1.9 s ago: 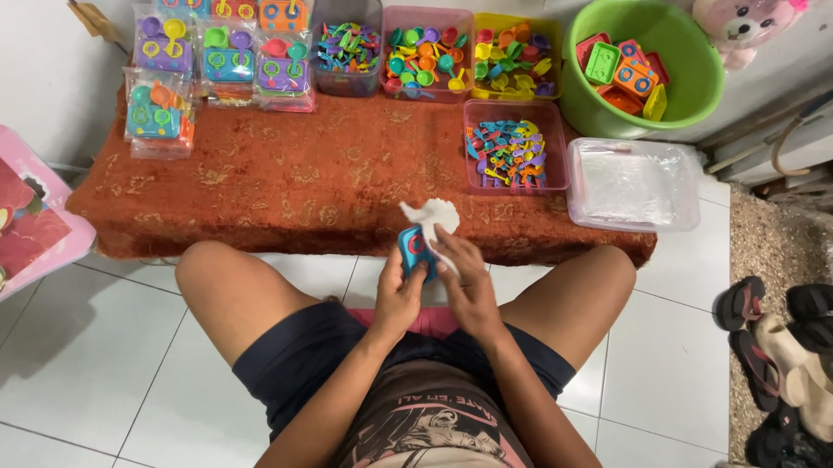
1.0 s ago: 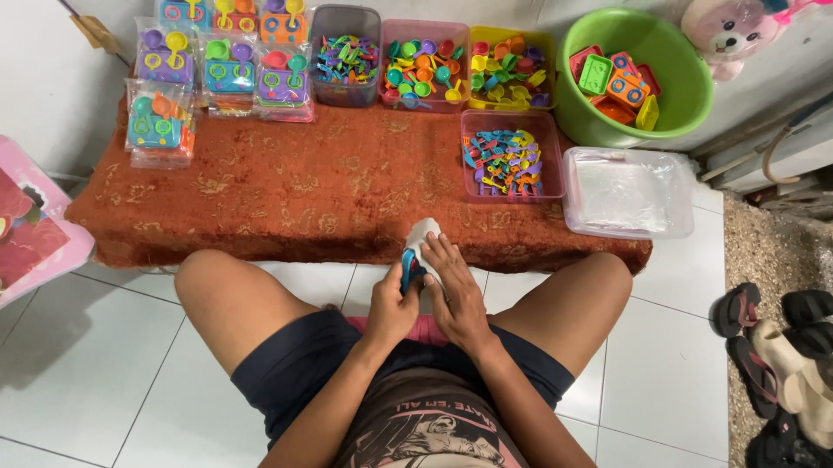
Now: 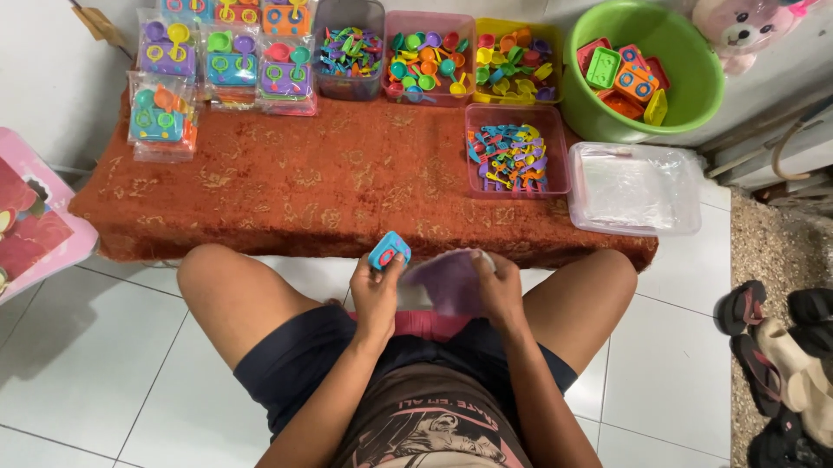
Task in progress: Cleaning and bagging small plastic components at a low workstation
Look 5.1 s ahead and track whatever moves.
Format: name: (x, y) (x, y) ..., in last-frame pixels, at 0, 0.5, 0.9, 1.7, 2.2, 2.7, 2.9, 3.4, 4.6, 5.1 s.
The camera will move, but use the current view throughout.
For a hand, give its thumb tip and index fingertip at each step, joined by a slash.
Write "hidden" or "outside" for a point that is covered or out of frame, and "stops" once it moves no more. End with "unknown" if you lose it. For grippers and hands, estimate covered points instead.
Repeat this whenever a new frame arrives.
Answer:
blue toy stove: (389, 252) (395, 266) (397, 268) (398, 272) (414, 274) (407, 268) (416, 264) (410, 275) (383, 258) (400, 275)
white wiping cloth: (446, 279) (410, 250) (422, 248) (424, 254) (443, 284) (432, 248) (413, 245) (428, 242) (408, 254) (421, 247)
left hand: (401, 256)/(393, 257) (415, 274)/(405, 267) (416, 281)/(415, 265) (420, 281)/(422, 275) (430, 281)/(421, 298) (424, 275)/(421, 292) (429, 276)/(424, 244) (408, 265)/(416, 248) (365, 250)/(391, 233) (392, 257)/(396, 239)
right hand: (476, 256)/(468, 270) (427, 284)/(421, 265) (433, 290)/(412, 248) (434, 285)/(413, 248) (447, 268)/(436, 259) (433, 276)/(418, 252) (446, 269)/(433, 242) (436, 265)/(419, 235) (405, 298)/(387, 270) (424, 286)/(400, 251)

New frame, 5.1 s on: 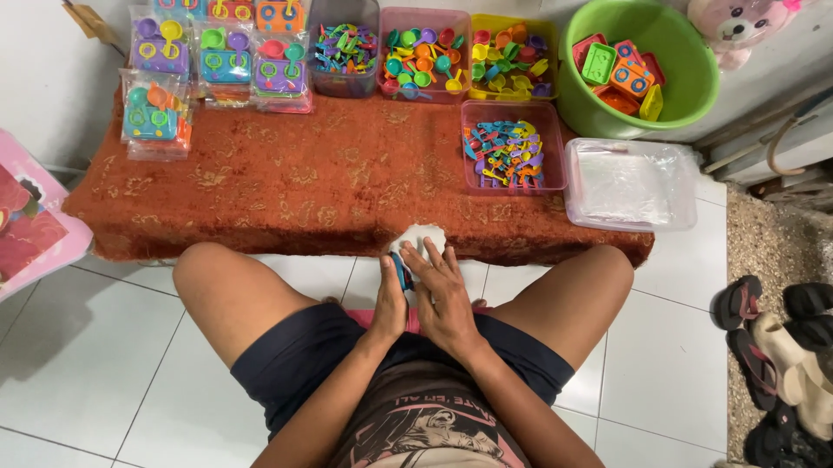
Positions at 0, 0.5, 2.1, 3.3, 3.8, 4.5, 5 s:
blue toy stove: (400, 270) (396, 268) (396, 268) (391, 260) (392, 261) (382, 266) (392, 271)
white wiping cloth: (420, 242) (409, 245) (412, 245) (426, 250) (425, 248) (416, 259) (422, 253)
left hand: (391, 252)/(396, 235) (381, 246)/(400, 249) (374, 246)/(393, 257) (419, 246)/(405, 258) (422, 248)/(411, 259) (412, 256)/(403, 267) (370, 248)/(400, 238)
right hand: (423, 281)/(400, 246) (421, 278)/(403, 257) (429, 282)/(423, 281) unknown

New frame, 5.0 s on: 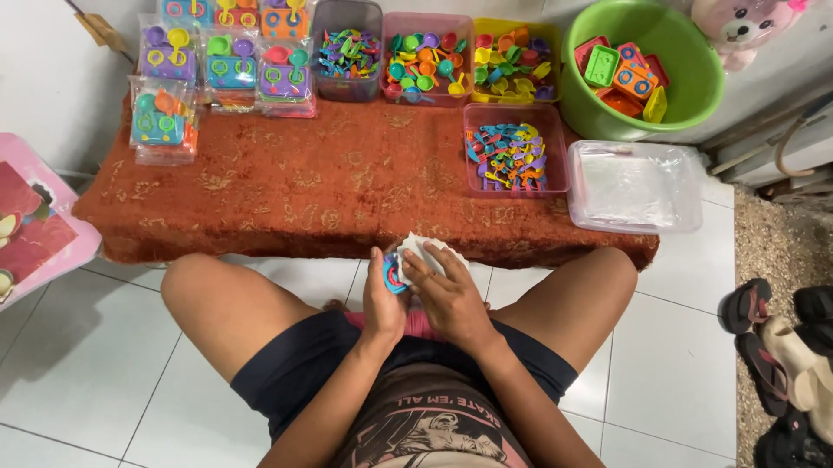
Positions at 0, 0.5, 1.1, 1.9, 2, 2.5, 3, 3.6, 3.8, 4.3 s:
blue toy stove: (393, 272) (386, 269) (396, 272) (412, 264) (410, 268) (415, 260) (413, 261) (422, 267) (420, 264) (412, 266)
white wiping cloth: (423, 254) (420, 254) (410, 251) (439, 260) (421, 258) (435, 253) (426, 256) (436, 253) (434, 249) (424, 249)
left hand: (371, 249)/(402, 239) (354, 253)/(390, 236) (372, 261)/(392, 229) (372, 247)/(426, 246) (385, 246)/(431, 258) (381, 252)/(421, 240) (384, 253)/(428, 241) (403, 251)/(431, 243) (404, 253)/(428, 246) (406, 257)/(421, 230)
right hand: (413, 281)/(401, 263) (410, 289)/(396, 271) (422, 272)/(410, 245) (449, 267)/(435, 244) (433, 273)/(422, 247) (445, 265)/(426, 247) (444, 270)/(423, 261) (449, 259)/(432, 261) (445, 266)/(426, 260) (431, 272)/(414, 266)

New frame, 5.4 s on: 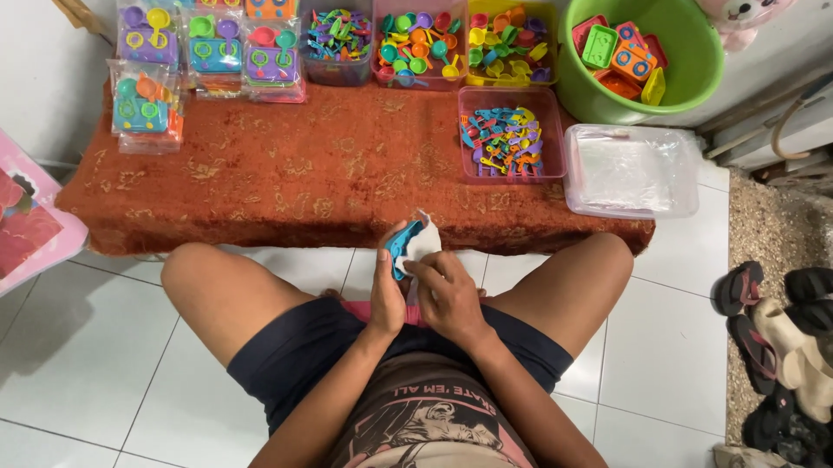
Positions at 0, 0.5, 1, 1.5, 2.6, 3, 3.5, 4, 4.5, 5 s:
blue toy stove: (402, 246) (403, 249) (405, 252) (415, 254) (420, 256) (415, 259) (426, 256) (421, 265) (425, 262) (424, 285)
white wiping cloth: (422, 244) (422, 260) (420, 250) (430, 258) (434, 260) (428, 268) (438, 263) (443, 258) (442, 267) (441, 259)
left hand: (379, 249)/(398, 223) (377, 250)/(394, 223) (380, 248)/(407, 226) (400, 251)/(424, 228) (414, 257)/(432, 246) (402, 242)/(418, 242) (426, 264)/(425, 227) (415, 259)/(422, 230) (436, 277)/(431, 234) (423, 260)/(436, 288)
right hand: (427, 270)/(406, 266) (430, 269)/(421, 259) (415, 258)/(421, 253) (433, 252)/(435, 255) (430, 263)/(429, 259) (421, 267)/(424, 257) (436, 257)/(433, 264) (436, 249)/(435, 253) (436, 257)/(438, 260) (435, 256)/(430, 249)

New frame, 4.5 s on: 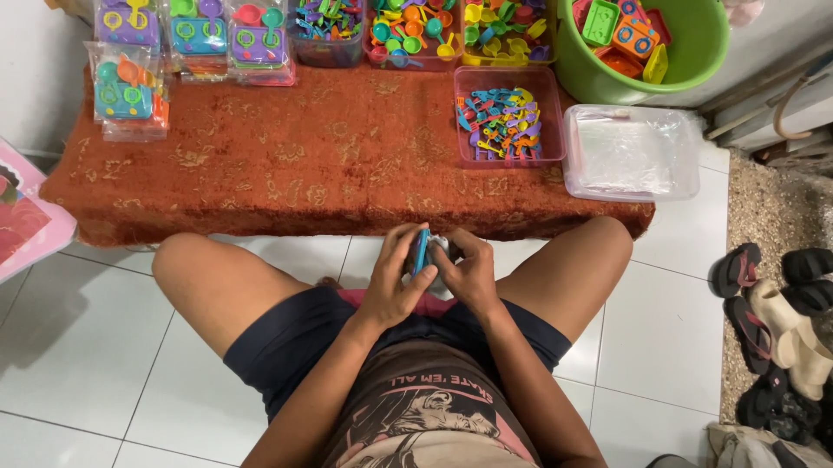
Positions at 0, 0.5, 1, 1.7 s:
blue toy stove: (422, 251) (421, 274) (421, 275) (406, 256)
white wiping cloth: (439, 255) (438, 247) (438, 247) (416, 239)
left hand: (433, 266)/(427, 222) (419, 248)/(433, 276) (406, 240)/(429, 280) (390, 236)/(420, 239)
right hand: (433, 245)/(434, 248) (432, 244)/(426, 237) (432, 251)/(429, 240) (409, 254)/(414, 249)

